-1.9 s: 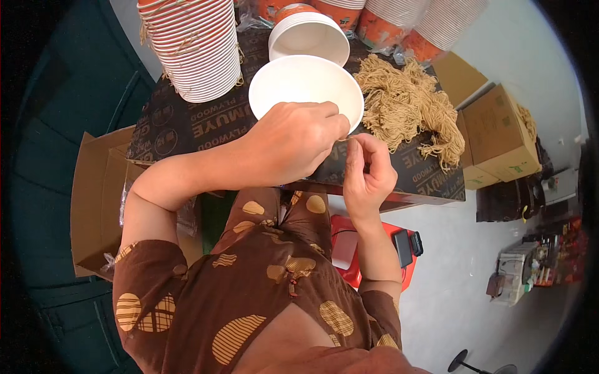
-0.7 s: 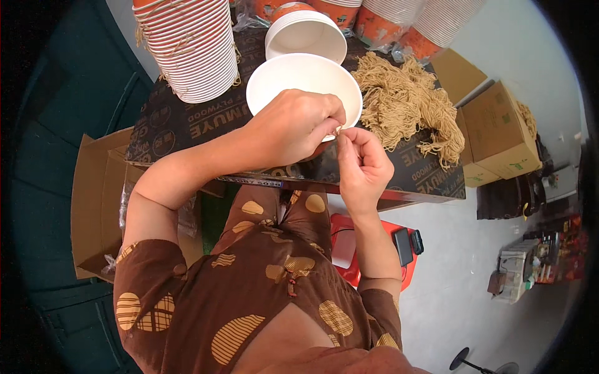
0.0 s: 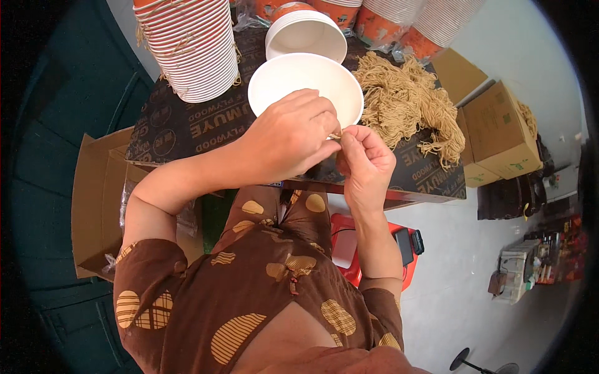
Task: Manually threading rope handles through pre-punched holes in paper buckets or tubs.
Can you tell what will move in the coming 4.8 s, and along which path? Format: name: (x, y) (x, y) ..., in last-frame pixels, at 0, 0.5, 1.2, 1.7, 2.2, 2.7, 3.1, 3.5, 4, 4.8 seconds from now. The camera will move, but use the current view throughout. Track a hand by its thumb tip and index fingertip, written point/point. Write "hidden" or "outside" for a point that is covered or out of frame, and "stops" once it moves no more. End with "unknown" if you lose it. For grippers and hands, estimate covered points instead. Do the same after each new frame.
orange paper bucket with white inside: (305, 86) (306, 89) (305, 94) (304, 101) stops
tan rope handle: (335, 137) (346, 138) (343, 134) (340, 180) stops
black smartphone: hidden hidden hidden hidden hidden (447, 179) (450, 187) (446, 187) (446, 228) (366, 278)
left hand: (331, 144)/(327, 131) (323, 134)/(322, 131) (316, 127)/(319, 130) (254, 129)/(258, 114) (215, 130)/(222, 121) (227, 126)/(234, 119) stops
right hand: (347, 133)/(342, 133) (361, 146)/(360, 140) (363, 138)/(362, 138) (443, 183)/(442, 174) (445, 167)/(457, 161) (437, 155)/(462, 151) (436, 207)/(472, 201) (431, 202)/(463, 193) (429, 247)/(453, 239) (364, 295)/(380, 279)

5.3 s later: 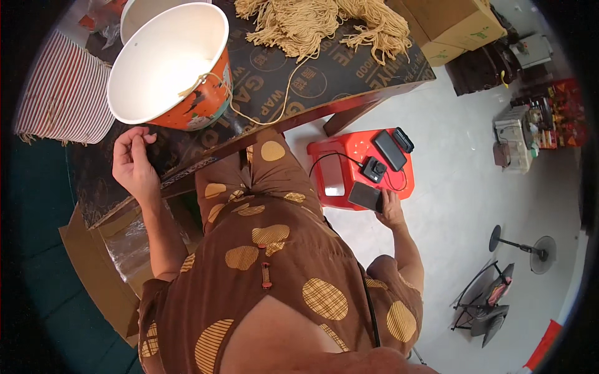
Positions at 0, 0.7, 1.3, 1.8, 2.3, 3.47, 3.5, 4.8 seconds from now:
orange paper bucket with white inside: (171, 69) (171, 69) (171, 69) (171, 69) (168, 68) (172, 69) (174, 69) (146, 73)
tan rope handle: (262, 122) (262, 122) (262, 122) (262, 122) (242, 96) (222, 106) (250, 119) (191, 65)
black smartphone: (366, 196) (366, 197) (366, 198) (333, 237) stops
left hand: (136, 136)/(139, 130) (141, 136)/(144, 130) (144, 133)/(148, 129) (117, 130)/(113, 107) (140, 112)/(133, 96) (128, 115)/(127, 100) (133, 114)/(129, 102) (191, 113)/(208, 147)
right hand: (377, 211)/(384, 187) (378, 210)/(383, 187) (380, 210)/(384, 187) (379, 159)/(377, 159) (253, 120)/(245, 85) (336, 241)/(315, 218) (339, 251)/(314, 220) (244, 124)/(225, 102)

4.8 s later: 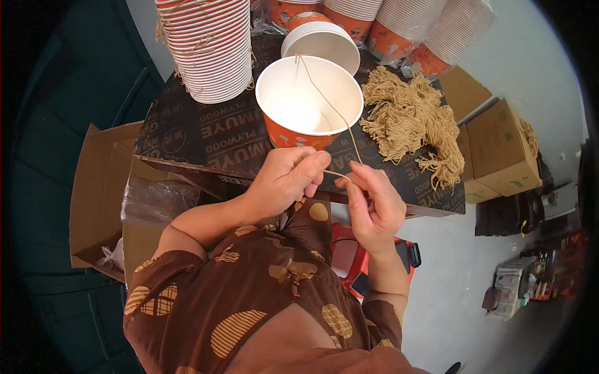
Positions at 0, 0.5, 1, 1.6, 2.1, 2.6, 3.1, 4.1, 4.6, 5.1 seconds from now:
orange paper bucket with white inside: (308, 101) (308, 101) (308, 104) (308, 111) (302, 114) (297, 114) (300, 115) (306, 115) stops
tan rope handle: (346, 126) (344, 128) (338, 113) (332, 112) (338, 122) (353, 128) (355, 124) (341, 145) (345, 136) (345, 140)
left hand: (323, 154)/(314, 182) (299, 142)/(298, 152) (279, 134)/(283, 116) (281, 146)/(283, 132) (315, 131)/(317, 125) (319, 131)/(314, 132) (336, 127)/(336, 132) (338, 140)/(336, 138) (341, 141)/(336, 137) (344, 137)/(339, 133)
right hand: (348, 184)/(352, 165) (345, 173)/(349, 175) (337, 154)/(343, 160) (334, 150)/(340, 155) (333, 148)/(337, 151) (369, 146)/(370, 142) (372, 122)/(361, 117) (376, 90)/(371, 75) (354, 139)/(356, 132) (352, 145)/(357, 141)

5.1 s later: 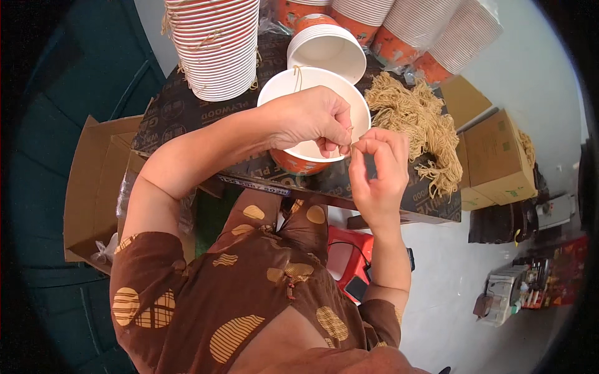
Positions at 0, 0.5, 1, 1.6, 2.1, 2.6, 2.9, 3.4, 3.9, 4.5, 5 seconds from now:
orange paper bucket with white inside: (312, 119) (312, 119) (314, 102) stops
left hand: (349, 143)/(344, 139) (348, 147)/(346, 139) (341, 141)/(340, 137) (339, 145)/(336, 139) (335, 142)/(333, 133) (333, 140)/(326, 136) (333, 139)/(326, 135) (333, 139)/(325, 137) (340, 138)/(333, 135) (337, 126)/(327, 127) (335, 134)/(331, 131)
right hand: (356, 152)/(362, 148) (363, 146)/(365, 142) (353, 146)/(353, 141) (346, 152)/(345, 146) (344, 149)/(343, 143) (342, 147)/(343, 143) (343, 148)/(343, 143) (347, 143)/(347, 142) (356, 156)/(360, 151) (354, 172)/(359, 167) (345, 165)/(348, 161)

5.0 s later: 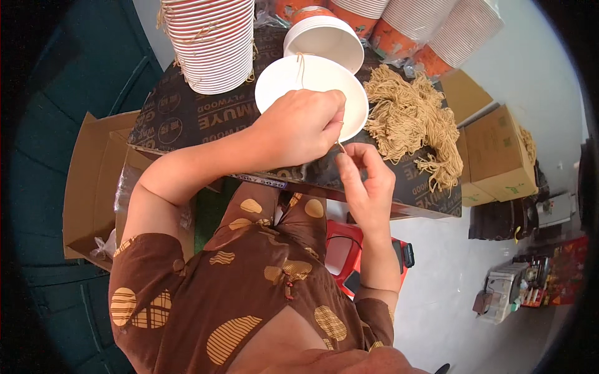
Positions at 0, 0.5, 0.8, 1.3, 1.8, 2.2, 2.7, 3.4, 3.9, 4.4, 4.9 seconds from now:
orange paper bucket with white inside: (312, 92) (313, 91) (316, 95) (316, 94) (318, 97) (317, 96) (317, 96) (319, 98) stops
tan rope handle: (341, 146) (337, 143) (334, 141) (332, 141) (335, 137) (334, 132) (334, 137) (333, 138) (335, 134) (342, 128) (341, 125)
left hand: (333, 124)/(328, 122) (332, 118)/(323, 115) (325, 112)/(320, 109) (326, 129)/(330, 124) (327, 133)/(326, 129) (319, 145)/(319, 142) (323, 140)/(322, 138) (320, 135)/(325, 132) (322, 148)/(325, 139) (316, 149)/(316, 146) (312, 148)/(307, 148)
right hand: (342, 157)/(346, 153) (340, 163)/(342, 159) (337, 162)/(339, 157) (340, 147)/(345, 144) (341, 145)/(347, 142) (338, 141)/(347, 138) (336, 146)/(339, 141) (339, 148)/(339, 145) (339, 148)/(338, 145) (355, 140)/(359, 143) (356, 131)/(363, 131)

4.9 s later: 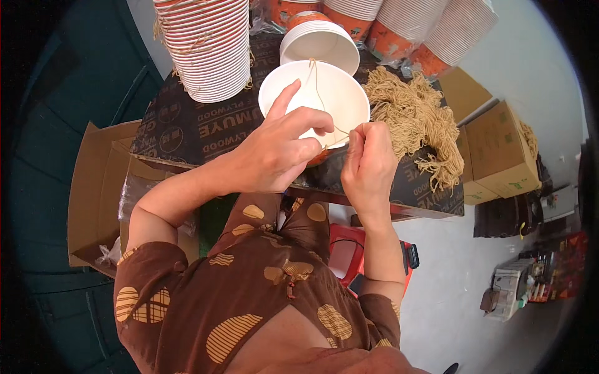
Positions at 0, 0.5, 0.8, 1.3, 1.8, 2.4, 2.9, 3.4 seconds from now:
orange paper bucket with white inside: (314, 106) (316, 109) (300, 117) (66, 112) hidden outside outside outside
tan rope handle: (337, 129) (339, 124) (300, 112) (52, 170) (60, 45) hidden hidden hidden
left hand: (309, 153)/(303, 152) (294, 145)/(305, 129) (264, 145)/(261, 141) (77, 162)/(79, 157) unknown
right hand: (352, 134)/(359, 133) (380, 134)/(385, 121) (395, 152)/(396, 142) (403, 165)/(400, 162) (390, 167)/(388, 167) (386, 170)/(385, 169) stops

